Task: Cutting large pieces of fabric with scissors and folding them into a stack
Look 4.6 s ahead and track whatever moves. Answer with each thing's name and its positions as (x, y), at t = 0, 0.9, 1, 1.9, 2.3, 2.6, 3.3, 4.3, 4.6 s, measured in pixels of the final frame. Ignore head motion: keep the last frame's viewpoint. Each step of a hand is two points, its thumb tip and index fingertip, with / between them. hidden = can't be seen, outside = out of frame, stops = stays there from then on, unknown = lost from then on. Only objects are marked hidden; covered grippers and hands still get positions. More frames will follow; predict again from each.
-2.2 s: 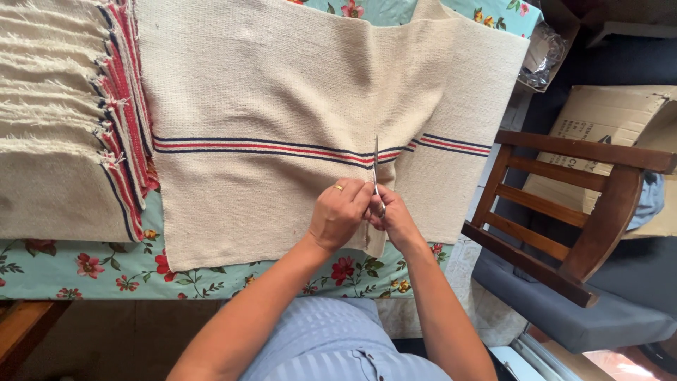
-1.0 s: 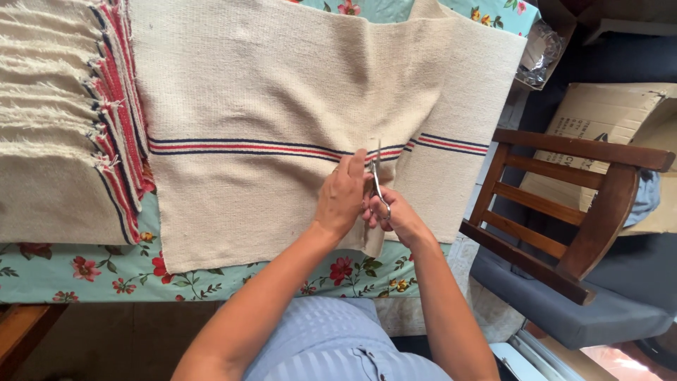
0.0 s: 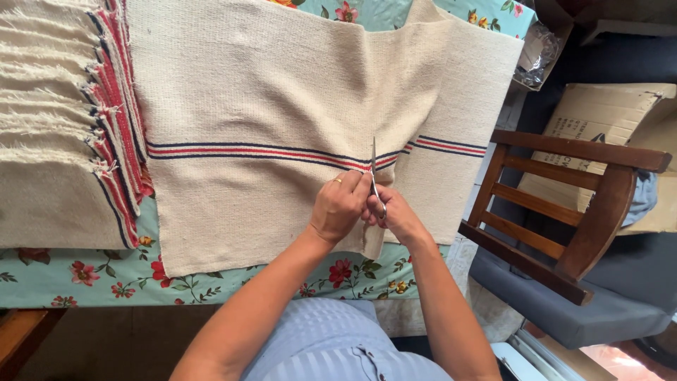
metal scissors: (374, 181) (374, 176) (374, 175) (380, 224) (388, 227) (387, 239) (408, 187) (414, 178) (385, 200)
cream fabric with red and navy stripe: (286, 148) (285, 147) (285, 147) (286, 147) (291, 153) (290, 168) (289, 167) (292, 153) (288, 158)
left hand: (370, 185)/(367, 174) (371, 187)/(368, 176) (373, 187)/(368, 177) (357, 242)/(356, 213) (344, 254)/(341, 251) (347, 265)/(333, 259) (348, 135)/(360, 111) (365, 95)/(378, 88) (361, 166)/(358, 163)
right hand: (365, 196)/(364, 206) (365, 189)/(364, 198) (364, 188)/(364, 198) (365, 240)/(377, 222) (386, 249)/(393, 227) (384, 269)/(394, 248) (381, 197)/(402, 173) (387, 193)/(396, 173) (375, 219)/(373, 220)

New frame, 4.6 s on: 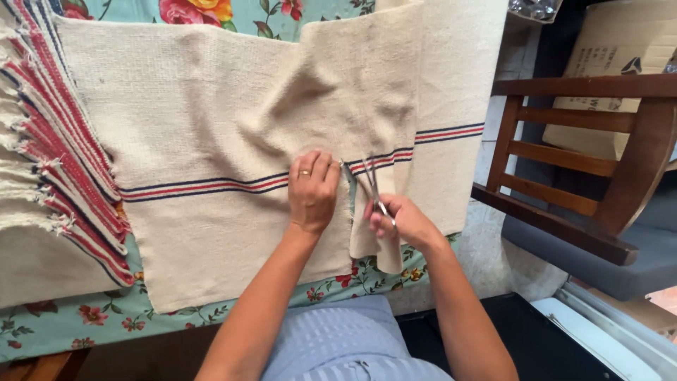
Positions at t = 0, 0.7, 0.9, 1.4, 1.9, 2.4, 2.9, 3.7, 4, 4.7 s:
metal scissors: (376, 194) (352, 179) (352, 176) (351, 177) (350, 172) (349, 170) (349, 172) (360, 181) (358, 184) (349, 170)
left hand: (341, 163)/(337, 160) (343, 169)/(344, 168) (344, 170)/(345, 169) (348, 173)/(344, 168) (354, 190)/(343, 170) (351, 184)/(346, 169) (353, 185)/(346, 170) (342, 164)/(332, 157) (331, 154)/(330, 153) (345, 175)/(339, 157)
right hand: (367, 216)/(368, 216) (342, 199)/(349, 208) (340, 197)/(347, 205) (339, 198)/(349, 209) (336, 193)/(347, 206) (335, 189)/(344, 204) (336, 193)/(348, 206) (352, 194)/(352, 206) (349, 195)/(352, 208) (335, 185)/(345, 202)

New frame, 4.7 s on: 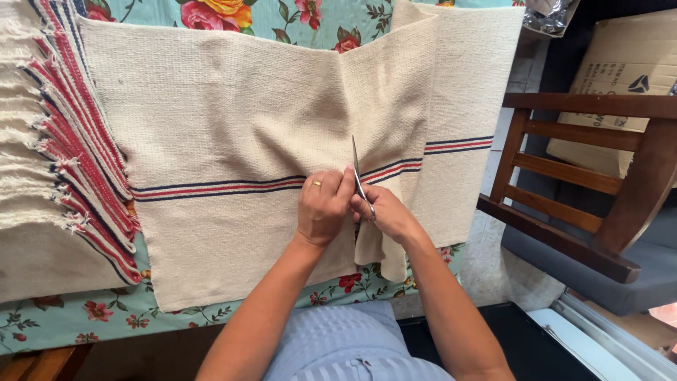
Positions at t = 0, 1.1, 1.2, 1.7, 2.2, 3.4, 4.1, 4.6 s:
metal scissors: (359, 180) (367, 184) (370, 185) (364, 184) (356, 180) (352, 169) (352, 167) (351, 164)
left hand: (356, 185)/(350, 168) (335, 159)/(321, 119) (335, 167)/(312, 123) (348, 164)/(338, 156) (338, 158)/(336, 154) (353, 186)/(342, 157) (351, 181)/(343, 159) (352, 176)/(342, 163)
right hand: (345, 195)/(353, 211) (353, 200)/(357, 209) (356, 199)/(358, 207) (355, 203)/(360, 210) (348, 198)/(357, 211) (340, 192)/(353, 204) (338, 184)/(351, 198) (336, 180)/(348, 198)

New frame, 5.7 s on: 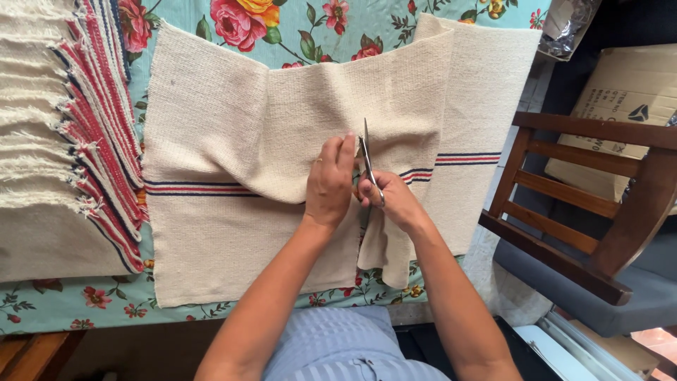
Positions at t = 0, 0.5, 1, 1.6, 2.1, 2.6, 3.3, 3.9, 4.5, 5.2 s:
left hand: (356, 154)/(350, 135) (363, 169)/(350, 144) (362, 166)/(351, 143) (348, 144)/(343, 127) (337, 138)/(347, 116) (342, 147)/(350, 116) (348, 151)/(353, 119) (346, 151)/(357, 125) (342, 151)/(353, 124) (338, 148)/(339, 123)

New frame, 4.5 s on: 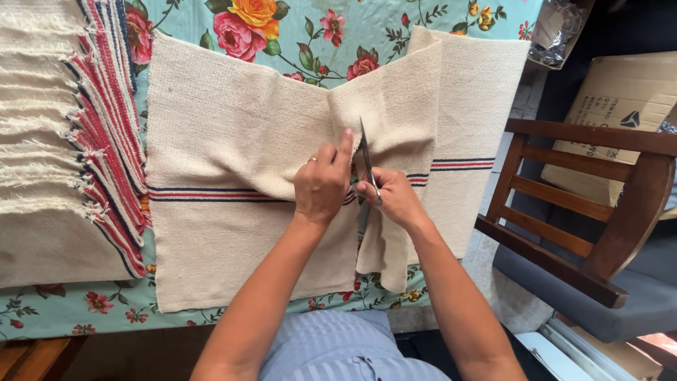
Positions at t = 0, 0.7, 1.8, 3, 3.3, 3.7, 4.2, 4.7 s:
metal scissors: (368, 161) (369, 174) (385, 169) (358, 151) (357, 152) (358, 147) stops
left hand: (339, 157)/(349, 131) (335, 154)/(336, 131) (338, 130)/(338, 128) (346, 138)/(347, 134) (343, 137)/(345, 133) (362, 157)/(347, 137) (345, 136)/(345, 126) (351, 132)/(351, 122)
right hand: (354, 183)/(364, 193) (356, 196)/(363, 206) (373, 185)/(371, 184) (346, 164)/(354, 181) (346, 171)/(355, 186) (345, 166)/(354, 179) (347, 172)/(356, 184) (349, 171)/(356, 182)

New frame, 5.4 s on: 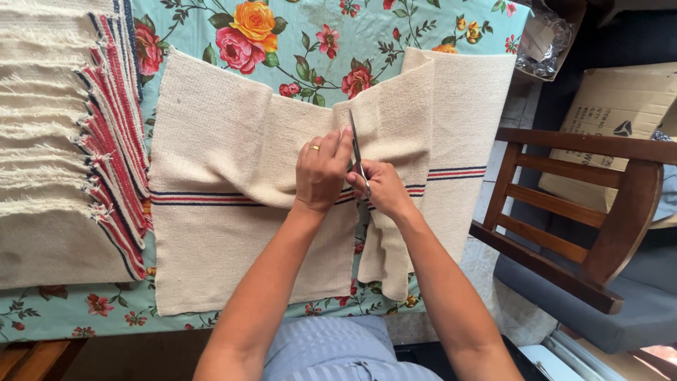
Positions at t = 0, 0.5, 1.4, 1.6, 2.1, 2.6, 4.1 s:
metal scissors: (358, 152) (355, 148) (353, 145) (353, 146) (351, 141) (350, 136) (418, 180)
cream fabric with red and navy stripe: (264, 193) (263, 194) (259, 193) (259, 194) (258, 194) (258, 194) (262, 214)
left hand: (346, 140)/(348, 129) (357, 157)/(346, 134) (356, 164)/(344, 138) (355, 164)/(343, 139) (352, 158)/(342, 140) (352, 156)/(343, 144) (332, 264)/(328, 242)
right hand: (343, 176)/(353, 188) (340, 171)/(351, 183) (339, 167)/(351, 178) (338, 168)/(349, 180) (339, 161)/(349, 173) (337, 161)/(346, 171) (347, 229)/(361, 212)

